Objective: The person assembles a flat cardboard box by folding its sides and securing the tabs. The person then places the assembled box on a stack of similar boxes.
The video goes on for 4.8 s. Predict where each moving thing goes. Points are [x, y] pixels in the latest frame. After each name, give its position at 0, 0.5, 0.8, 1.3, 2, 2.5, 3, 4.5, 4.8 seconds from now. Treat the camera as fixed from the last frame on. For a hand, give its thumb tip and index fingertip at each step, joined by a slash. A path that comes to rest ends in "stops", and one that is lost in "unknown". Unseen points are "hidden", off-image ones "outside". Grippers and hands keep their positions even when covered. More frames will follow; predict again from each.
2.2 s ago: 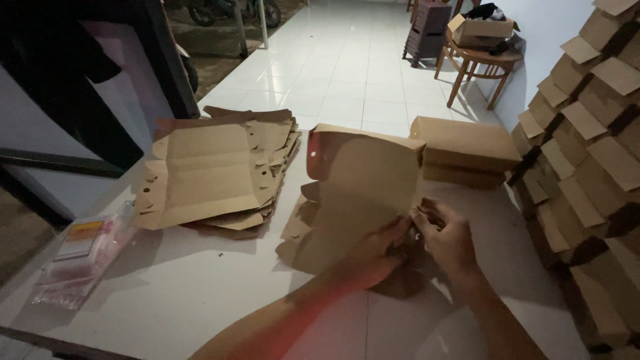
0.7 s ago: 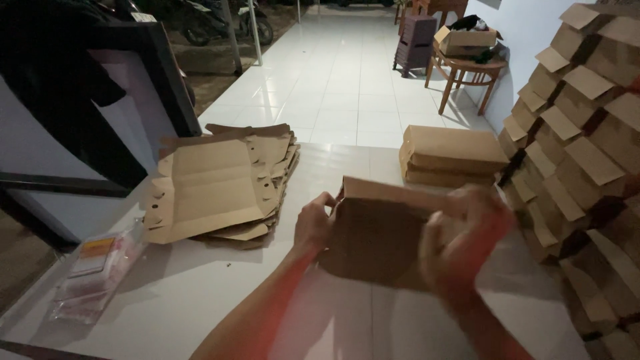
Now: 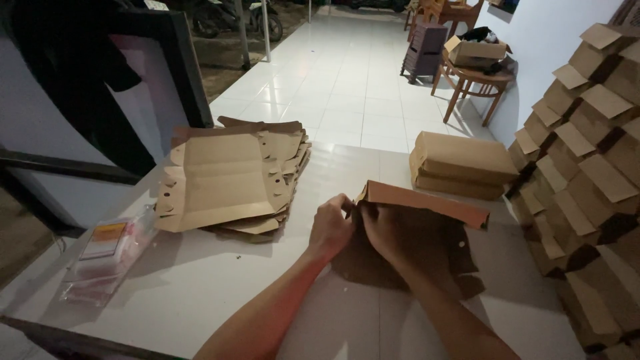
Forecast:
brown cardboard clamshell box: [415, 238] [414, 221] [416, 232] [417, 228] [417, 231] [416, 236] [416, 229] [423, 221] [422, 220]
left hand: [358, 208]/[355, 213] [350, 210]/[355, 205] [350, 214]/[348, 199] [353, 210]/[351, 203] [350, 201]/[346, 203] [355, 207]/[349, 206] [351, 199]/[349, 198] [364, 204]/[360, 196] [355, 207]/[349, 200]
right hand: [362, 204]/[363, 209] [364, 199]/[365, 213] [363, 202]/[364, 206] [369, 212]/[362, 207] [366, 224]/[358, 209] [361, 213]/[365, 216] [355, 223]/[352, 209] [354, 212]/[366, 210] [358, 223]/[366, 213]

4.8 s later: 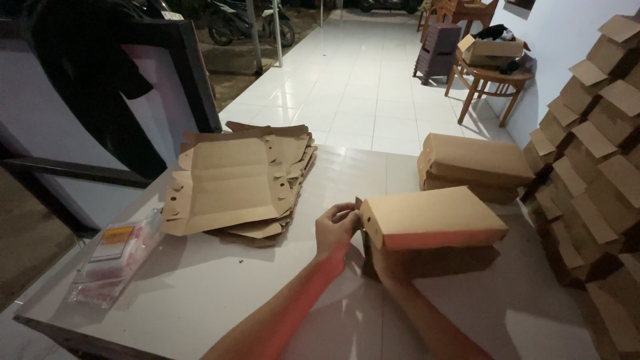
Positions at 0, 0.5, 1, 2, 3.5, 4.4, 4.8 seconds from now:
brown cardboard clamshell box: [432, 228] [430, 222] [426, 224] [423, 213] [421, 249] [430, 252] [433, 255]
left hand: [361, 215]/[356, 207] [364, 214]/[359, 199] [357, 211]/[352, 200] [358, 210]/[351, 205] [359, 221]/[353, 220] [368, 225]/[363, 211] [376, 230]/[367, 210]

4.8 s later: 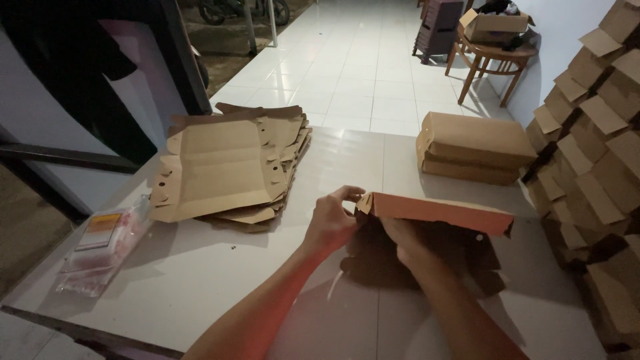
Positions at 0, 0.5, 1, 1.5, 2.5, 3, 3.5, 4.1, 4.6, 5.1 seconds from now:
brown cardboard clamshell box: [432, 238] [426, 233] [378, 213] [392, 223] [367, 205] [358, 204] stops
left hand: [373, 213]/[364, 193] [361, 208]/[361, 194] [331, 194]/[320, 164] [388, 240]/[384, 231] [416, 246]/[414, 237] [411, 235]/[403, 226] [407, 235]/[412, 227] [407, 234]/[419, 231] [409, 242]/[421, 236] [410, 236]/[417, 236]
right hand: [372, 209]/[376, 207] [361, 218]/[366, 220] [360, 230]/[373, 243] [436, 230]/[443, 235] [434, 236]/[423, 237] [421, 231]/[419, 235] [418, 227]/[418, 230] [422, 230]/[417, 227] [422, 226]/[419, 225] [420, 228]/[421, 231]

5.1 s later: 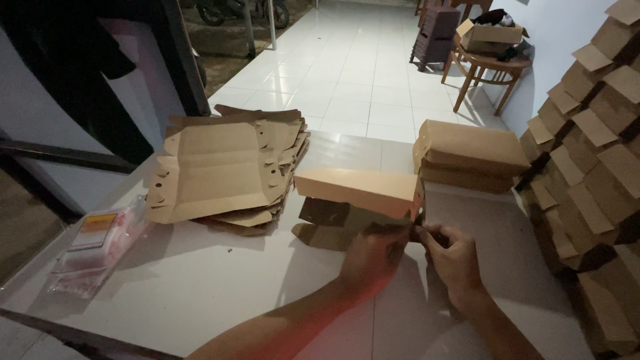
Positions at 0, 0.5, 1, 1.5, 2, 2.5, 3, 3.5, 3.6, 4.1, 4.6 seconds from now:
brown cardboard clamshell box: [358, 205] [358, 203] [359, 204] [358, 205] [357, 203] [355, 203] [355, 204] [358, 205] [359, 204] [381, 212] [421, 208]
left hand: [408, 238]/[415, 238] [407, 234]/[414, 227] [409, 237]/[416, 239] [403, 236]/[415, 224] [408, 234]/[412, 235] [402, 237]/[409, 233] [405, 233]/[412, 231] [408, 236]/[410, 250] [406, 239]/[406, 250] [399, 252]/[408, 245] [362, 231]/[364, 230]
right hand: [417, 231]/[418, 234] [417, 229]/[416, 228] [416, 231]/[414, 232] [422, 230]/[417, 224] [418, 229]/[420, 225] [422, 223]/[416, 230] [418, 230]/[419, 222] [413, 233]/[414, 234] [420, 232]/[417, 238] [434, 227]/[445, 233] [464, 212]/[482, 226]

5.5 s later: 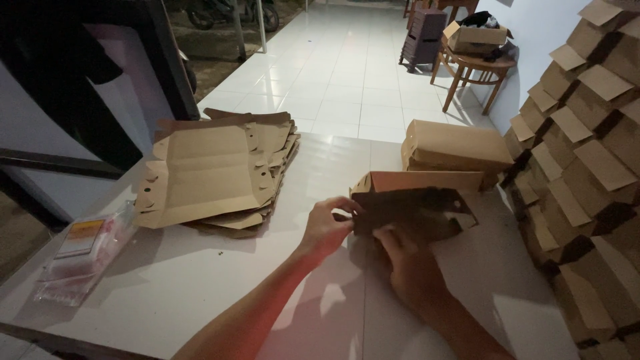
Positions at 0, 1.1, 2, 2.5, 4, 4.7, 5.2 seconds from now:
brown cardboard clamshell box: [415, 205] [425, 210] [439, 210] [434, 212] [431, 206] [411, 206] [391, 205]
left hand: [350, 224]/[364, 212] [372, 229]/[373, 237] [381, 240]/[381, 243] [381, 224]/[366, 225] [375, 223]/[375, 226] [363, 213]/[346, 200] [339, 204]/[330, 180]
right hand: [392, 253]/[376, 234] [401, 242]/[391, 231] [395, 233]/[390, 227] [385, 238]/[384, 223] [386, 235]/[378, 218] [376, 233]/[374, 209] [485, 208]/[475, 214]

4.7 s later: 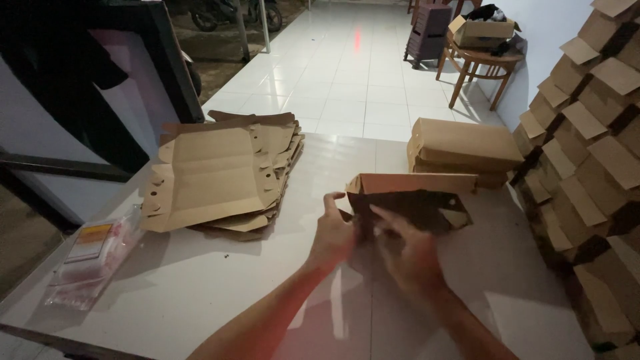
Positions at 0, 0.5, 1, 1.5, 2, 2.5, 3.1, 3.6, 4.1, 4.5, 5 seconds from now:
brown cardboard clamshell box: [412, 204] [392, 203] [391, 206] [398, 213] [387, 213] [379, 212] [382, 207] [378, 194] [376, 189] stops
left hand: [364, 211]/[346, 199] [340, 202]/[331, 178] [343, 202]/[336, 179] [348, 206]/[351, 194] [330, 203]/[327, 181] [326, 195]/[333, 175] [343, 228]/[330, 157] [339, 192]/[325, 163] [334, 187]/[311, 172] [392, 246]/[374, 194] [390, 239]/[371, 198]
right hand: [376, 231]/[374, 207] [488, 204]/[477, 210] [439, 217]/[441, 205] [452, 205]/[445, 207] [447, 203]/[444, 195] [450, 215]/[431, 200] [417, 232]/[413, 199] [410, 243]/[416, 196] [400, 235]/[407, 190] [392, 223]/[410, 187] [388, 225]/[407, 187]

